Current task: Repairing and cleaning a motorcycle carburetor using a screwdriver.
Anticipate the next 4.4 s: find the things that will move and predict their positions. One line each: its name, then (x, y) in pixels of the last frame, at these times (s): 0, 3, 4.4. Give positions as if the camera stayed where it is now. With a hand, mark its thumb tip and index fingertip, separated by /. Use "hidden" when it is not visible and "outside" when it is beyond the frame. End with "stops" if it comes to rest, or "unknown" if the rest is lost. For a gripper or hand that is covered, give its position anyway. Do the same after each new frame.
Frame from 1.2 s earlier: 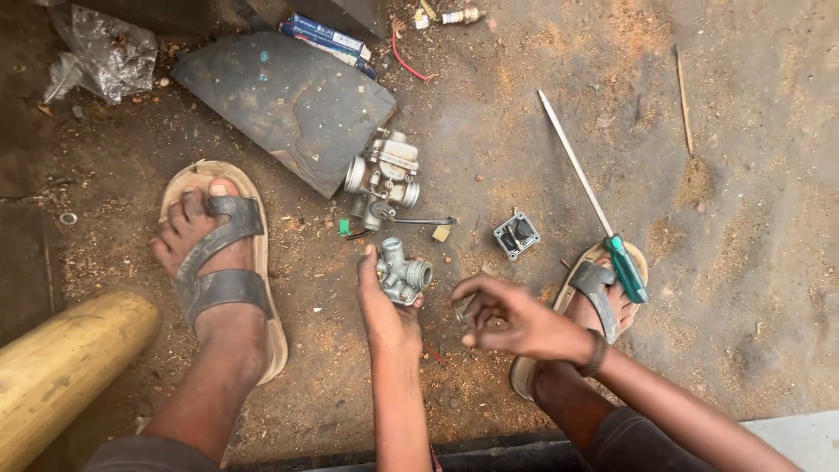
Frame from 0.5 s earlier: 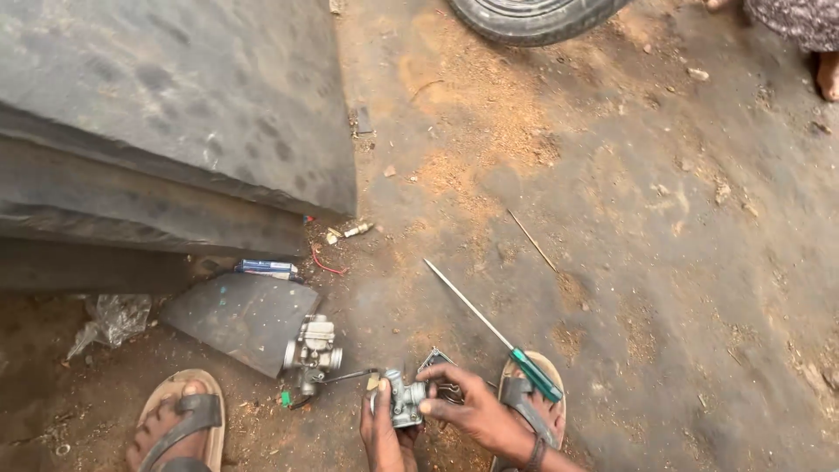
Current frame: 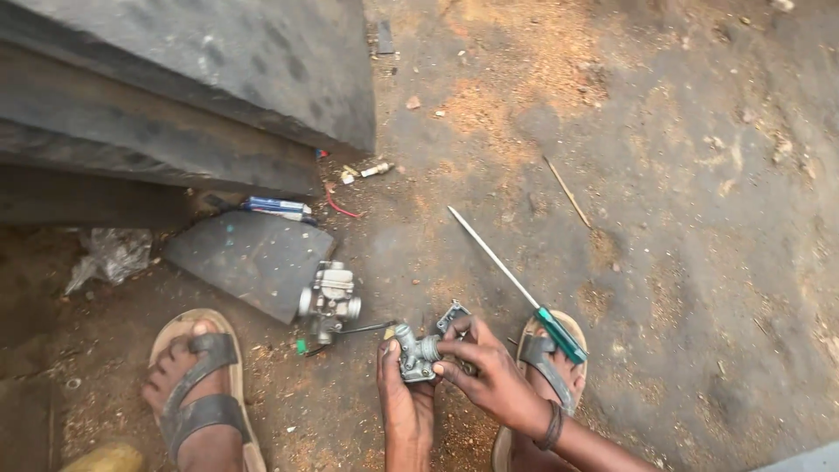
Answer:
small grey carburetor body: (416, 354) (385, 353) (383, 340)
long green-handled screwdriver: (519, 287) (483, 341) (514, 395)
left hand: (389, 346)/(398, 334) (366, 363)/(378, 342) (365, 339)/(388, 331)
right hand: (438, 373)/(437, 350) (545, 394)/(512, 360) (580, 427)/(547, 391)

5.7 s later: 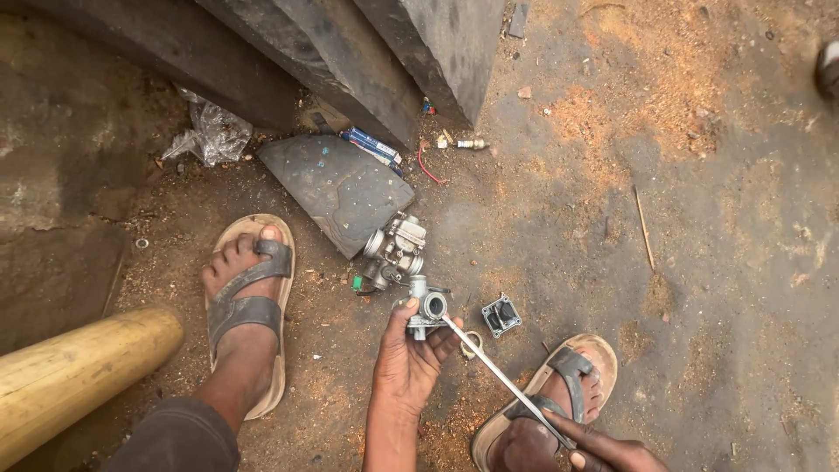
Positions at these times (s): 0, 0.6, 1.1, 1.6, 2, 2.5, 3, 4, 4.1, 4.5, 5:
small grey carburetor body: (427, 309) (412, 320) (419, 319) (434, 320) (431, 322) (435, 315) (442, 312) (412, 305) (404, 303) (401, 303) (429, 314)
long green-handled screwdriver: (531, 406) (537, 404) (542, 402) (558, 378) (572, 435) (587, 387) (575, 407) (527, 398) (520, 395) (516, 397) (550, 379)
left hand: (411, 301)/(429, 301) (406, 326)/(406, 286) (411, 317)/(413, 283) (426, 306)/(438, 287) (413, 297)/(452, 290) (408, 292)/(439, 297) (422, 293)/(443, 300) (400, 292)/(403, 292) (387, 290)/(391, 288) (385, 289)/(391, 285) (414, 297)/(429, 294)

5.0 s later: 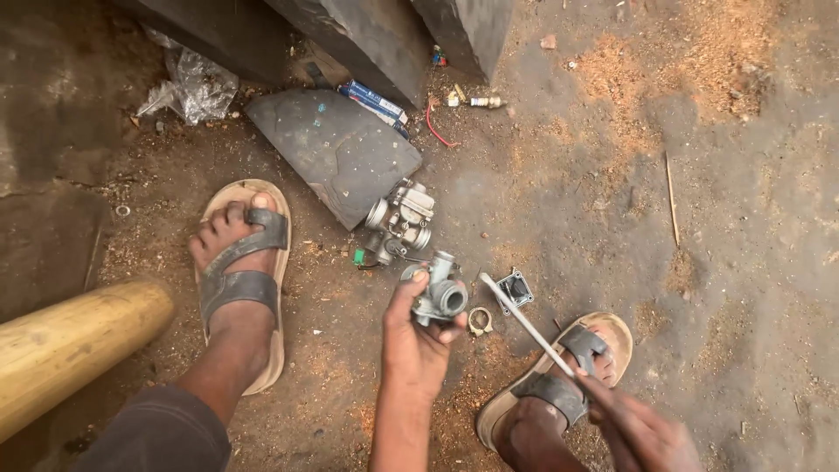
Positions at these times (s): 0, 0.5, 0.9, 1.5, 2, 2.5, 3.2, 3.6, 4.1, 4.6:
small grey carburetor body: (439, 292) (440, 299) (441, 301) (443, 305) (441, 303) (442, 305) (448, 310) (448, 315) (454, 325) (459, 328)
long green-handled screwdriver: (556, 358) (579, 388) (579, 391) (585, 393) (588, 393) (590, 399) (592, 404) (599, 399) (607, 389) (607, 392)
left hand: (423, 274)/(439, 270) (420, 271)/(440, 256) (423, 276)/(441, 260) (433, 283)/(444, 269) (428, 283)/(442, 267) (433, 286)/(443, 277) (446, 288)/(452, 286) (442, 291)/(447, 293) (451, 298)/(456, 306) (465, 302)/(467, 307)
right hand: (599, 413)/(585, 371) (629, 434)/(611, 393) (652, 441)/(619, 400) (666, 443)/(628, 407) (671, 445)/(629, 408) (661, 463)/(631, 415) (665, 461)/(631, 413) (644, 437)/(600, 391) (640, 425)/(583, 372) (635, 430)/(581, 376)

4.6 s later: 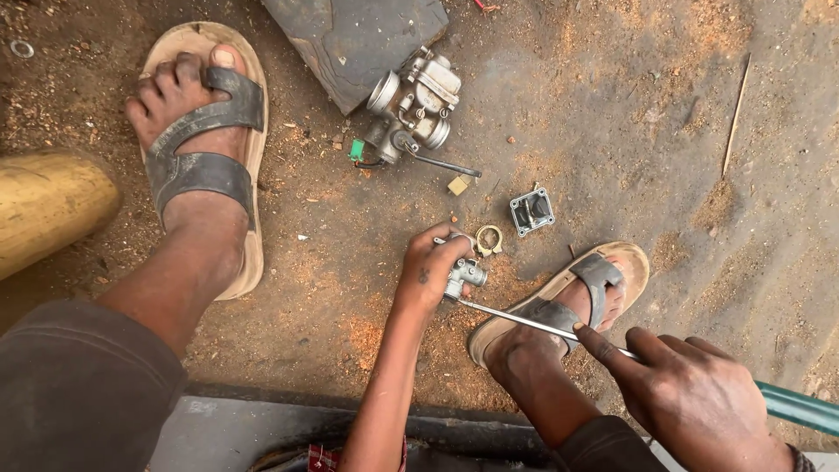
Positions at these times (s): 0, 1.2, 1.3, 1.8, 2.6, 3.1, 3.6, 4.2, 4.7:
small grey carburetor body: (460, 271) (470, 234) (468, 235) (478, 238) (481, 237) (458, 220) (450, 214) (443, 204) (493, 228)
long green-handled screwdriver: (611, 349) (603, 347) (601, 350) (599, 356) (578, 341) (594, 348) (570, 322) (608, 326) (830, 284)
left hand: (469, 244)/(471, 249) (450, 207)/(491, 201) (450, 207)/(490, 198) (467, 213)/(492, 197) (461, 204)/(506, 197) (421, 197)/(458, 192) (403, 198)/(436, 197) (454, 199)/(412, 185) (499, 230)/(479, 198)
right hand: (634, 389)/(586, 331) (645, 400)/(623, 345) (649, 406)/(626, 350) (652, 416)/(623, 359) (624, 385)/(597, 330) (637, 401)/(617, 342) (617, 390)/(588, 320) (633, 367)/(629, 322) outside/(828, 271)

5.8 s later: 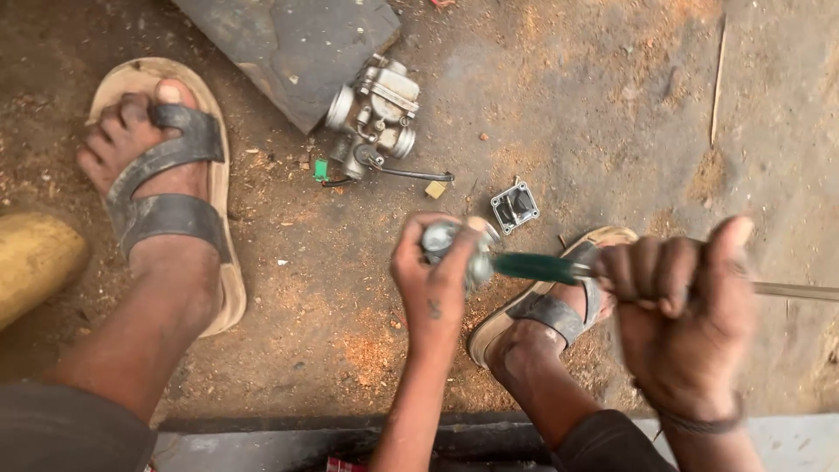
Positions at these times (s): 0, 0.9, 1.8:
long green-handled screwdriver: (662, 279) (700, 305) (732, 266)
left hand: (474, 225)/(463, 231) (450, 209)/(448, 216) (439, 212)/(437, 218)
right hand: (758, 227)/(682, 316) (809, 251)/(756, 318) (818, 252)/(732, 294)

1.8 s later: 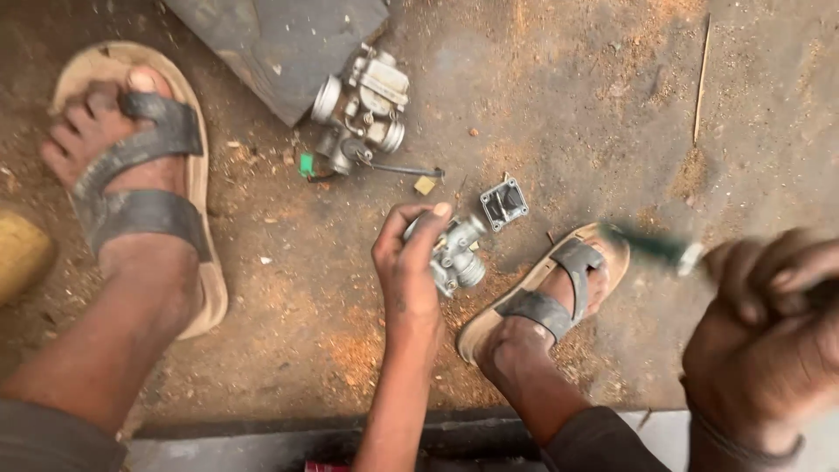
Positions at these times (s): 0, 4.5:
small grey carburetor body: (452, 252) (398, 240)
long green-handled screwdriver: (747, 273) (435, 226)
left hand: (445, 209)/(443, 215) (422, 263)/(376, 216)

